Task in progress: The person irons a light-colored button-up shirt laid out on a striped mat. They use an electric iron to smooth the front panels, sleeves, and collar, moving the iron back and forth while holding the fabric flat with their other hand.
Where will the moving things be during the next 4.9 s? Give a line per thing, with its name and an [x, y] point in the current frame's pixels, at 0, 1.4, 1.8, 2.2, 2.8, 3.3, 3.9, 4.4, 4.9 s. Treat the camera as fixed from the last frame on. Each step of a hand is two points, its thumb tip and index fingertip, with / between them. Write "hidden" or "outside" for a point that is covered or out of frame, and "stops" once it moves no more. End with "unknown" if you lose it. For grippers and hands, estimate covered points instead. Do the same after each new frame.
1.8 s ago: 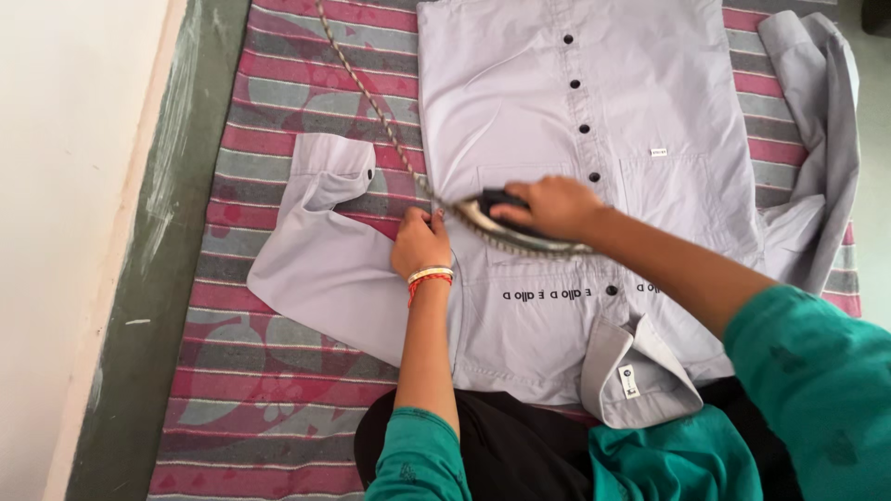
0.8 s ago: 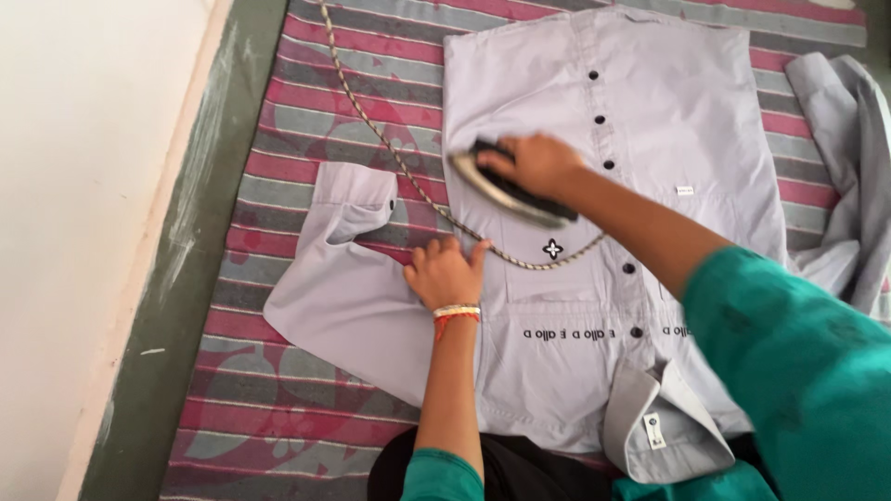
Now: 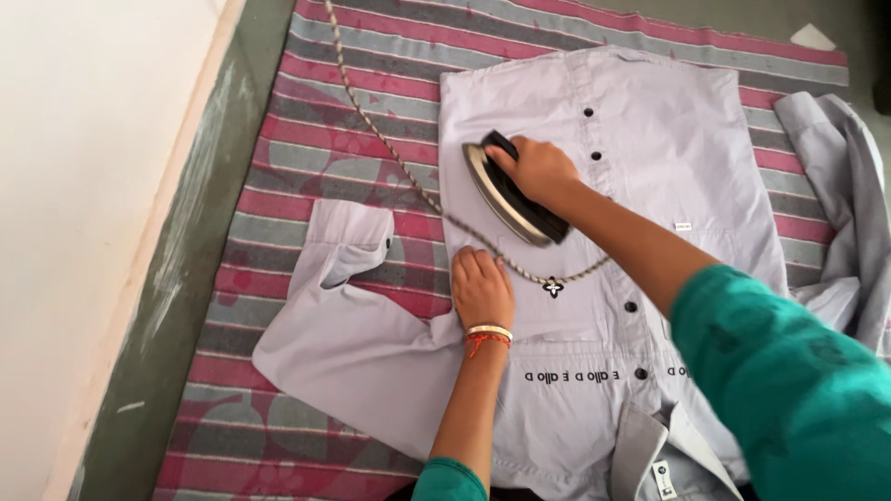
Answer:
black electric iron with braided cord: [515, 192] [491, 127] [510, 128] [560, 113] [544, 148] [538, 114] [515, 115] [504, 144] [513, 253]
left hand: [497, 261]/[483, 255] [509, 259]/[475, 227] [510, 260]/[476, 227] [511, 259]/[477, 226] [448, 164]/[442, 133] [443, 93]/[437, 87] [440, 84]/[435, 87] [431, 86]/[431, 79] [483, 297]/[470, 283]
right hand: [488, 150]/[513, 158] [464, 86]/[489, 93] [486, 91]/[508, 99] [559, 50]/[581, 64] [556, 85]/[551, 111] [542, 56]/[539, 86] [494, 61]/[503, 92] [475, 103]/[489, 128] [479, 227]/[495, 242]

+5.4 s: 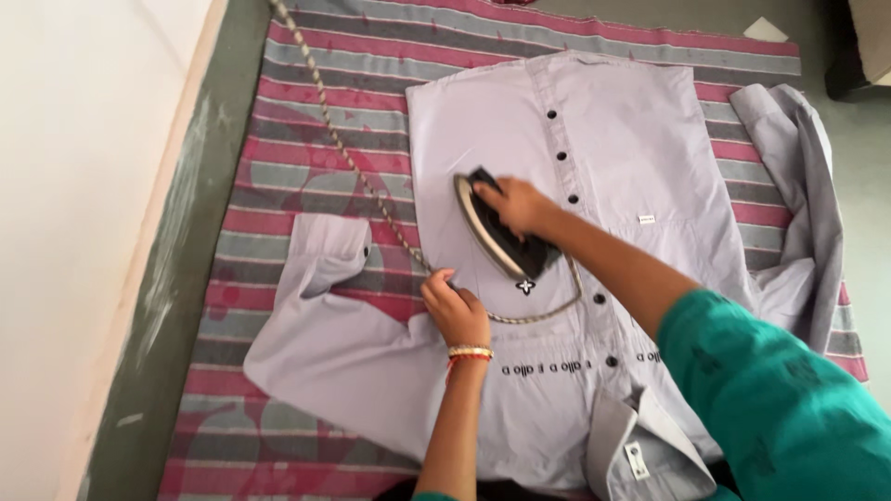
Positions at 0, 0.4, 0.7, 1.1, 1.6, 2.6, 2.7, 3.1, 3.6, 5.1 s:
black electric iron with braided cord: [504, 227] [501, 133] [513, 158] [524, 224] [540, 245] [474, 238] [468, 222] [453, 140] [492, 122] [474, 203]
left hand: [459, 289]/[450, 268] [508, 273]/[482, 239] [509, 278]/[480, 244] [487, 284]/[478, 272] [478, 278]/[480, 265] [466, 255]/[437, 236] [475, 256]/[434, 237] [498, 256]/[441, 235] [491, 262]/[446, 234] [402, 238]/[372, 233]
right hand: [478, 185]/[494, 206] [500, 75]/[504, 110] [522, 96]/[520, 129] [532, 165]/[531, 193] [538, 188]/[542, 215] [443, 198]/[462, 221] [438, 183]/[456, 208] [426, 90]/[439, 117] [475, 68]/[483, 98] [443, 171]/[463, 189]

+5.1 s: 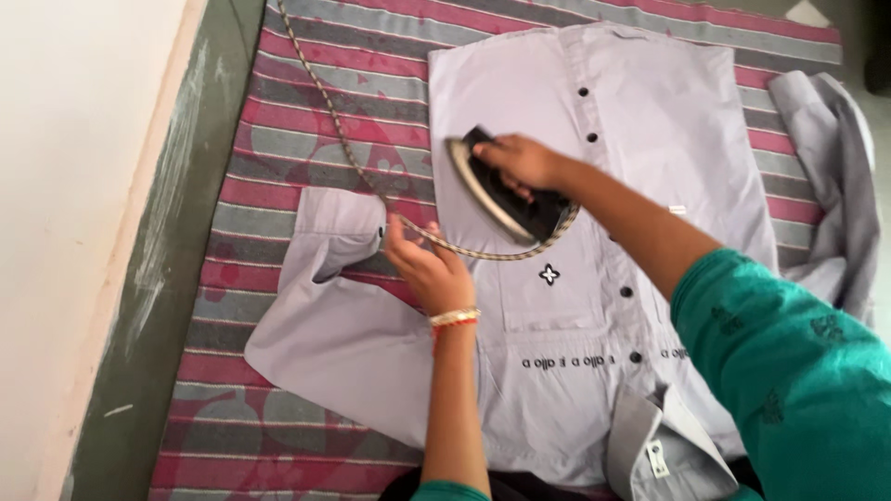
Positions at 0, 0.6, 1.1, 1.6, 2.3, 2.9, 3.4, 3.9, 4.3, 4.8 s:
black electric iron with braided cord: [507, 188] [516, 301] [497, 228] [539, 386] [543, 242] [573, 332] [622, 353] [722, 351] [741, 275] [740, 322]
left hand: [434, 225]/[400, 217] [418, 230]/[432, 230] [419, 231]/[401, 217] [439, 240]/[421, 219] [486, 248]/[472, 229] [507, 295]/[484, 259] [540, 345]/[530, 305] [638, 331]/[611, 282] [641, 337]/[614, 279] [648, 338]/[625, 284]
right hand: [477, 150]/[496, 172] [488, 267]/[502, 285] [459, 189]/[485, 217] [505, 363]/[508, 364] [537, 186]/[540, 213] [572, 278]/[571, 298] [626, 309]/[622, 324] [711, 307]/[723, 316] [740, 224]/[753, 240] [729, 276]/[742, 285]

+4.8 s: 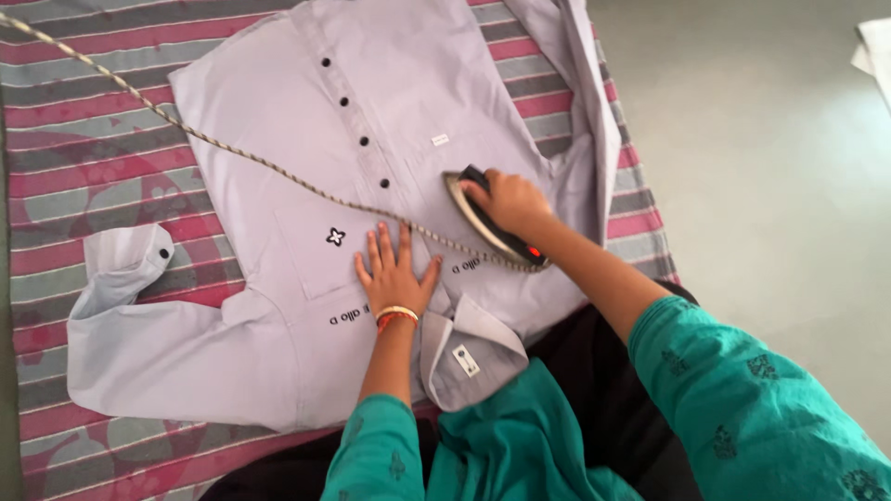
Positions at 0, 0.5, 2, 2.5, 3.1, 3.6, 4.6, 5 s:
black electric iron with braided cord: [496, 220] [531, 258] [542, 271] [509, 238] [440, 172] [510, 251] [515, 268] [517, 271]
left hand: [437, 260]/[401, 223] [427, 252]/[403, 221] [408, 260]/[387, 231] [420, 259]/[394, 230] [427, 262]/[396, 230] [428, 259]/[399, 228] [432, 254]/[411, 225] [437, 253]/[409, 226]
right hand: [463, 186]/[493, 190] [503, 225]/[532, 230] [536, 324]/[528, 293] [470, 257]/[478, 233] [396, 149]/[426, 150] [474, 239]/[502, 235] [484, 233]/[515, 241] [484, 232]/[514, 243]

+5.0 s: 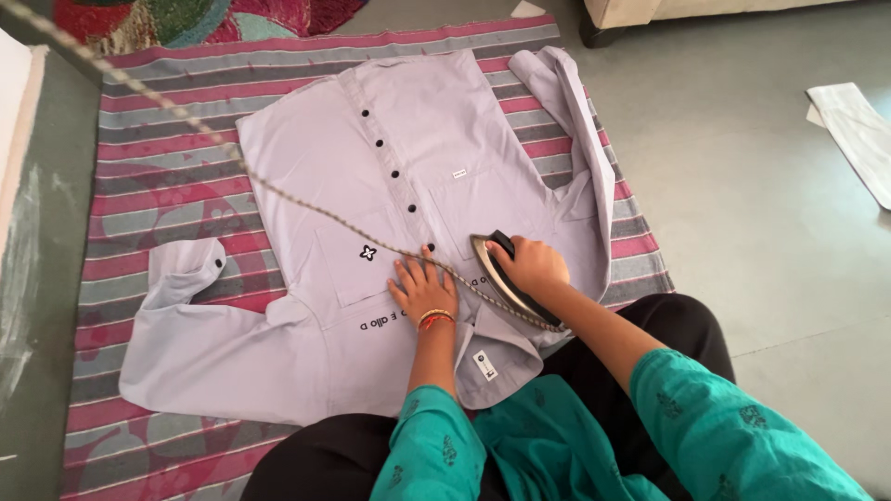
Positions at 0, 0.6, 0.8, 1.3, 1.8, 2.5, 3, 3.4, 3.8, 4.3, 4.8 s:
black electric iron with braided cord: [519, 281] [491, 199] [484, 181] [463, 156] [449, 178] [509, 236] [473, 138] [480, 100] [502, 143] [501, 175] [491, 139]
left hand: [447, 270]/[422, 247] [448, 267]/[414, 243] [447, 262]/[419, 233] [420, 215]/[407, 193] [417, 216]/[391, 195] [433, 233]/[408, 210] [444, 235]/[412, 208] [441, 232]/[411, 206] stops
right hand: [489, 244]/[516, 258] [458, 169]/[486, 178] [447, 152]/[474, 163] [426, 131]/[454, 141] [408, 168]/[435, 170] [474, 218]/[500, 223] [445, 99]/[472, 114] [449, 71]/[475, 78] [469, 119]/[494, 125] [466, 162]/[491, 163] [455, 121]/[479, 126]

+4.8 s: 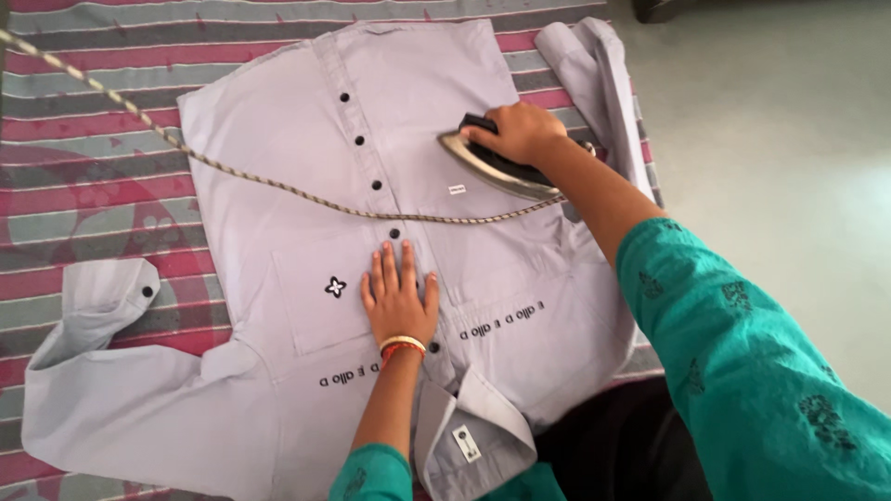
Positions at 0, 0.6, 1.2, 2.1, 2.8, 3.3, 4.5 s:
black electric iron with braided cord: [507, 157] [455, 196] [571, 262] [568, 312] [559, 282] [559, 345] [559, 334]
right hand: [463, 133]/[493, 137] [421, 145]/[455, 165] [543, 211]/[572, 228] [546, 259]/[571, 277] [520, 269]/[541, 258] [523, 384]/[544, 350] [519, 362]/[535, 332]

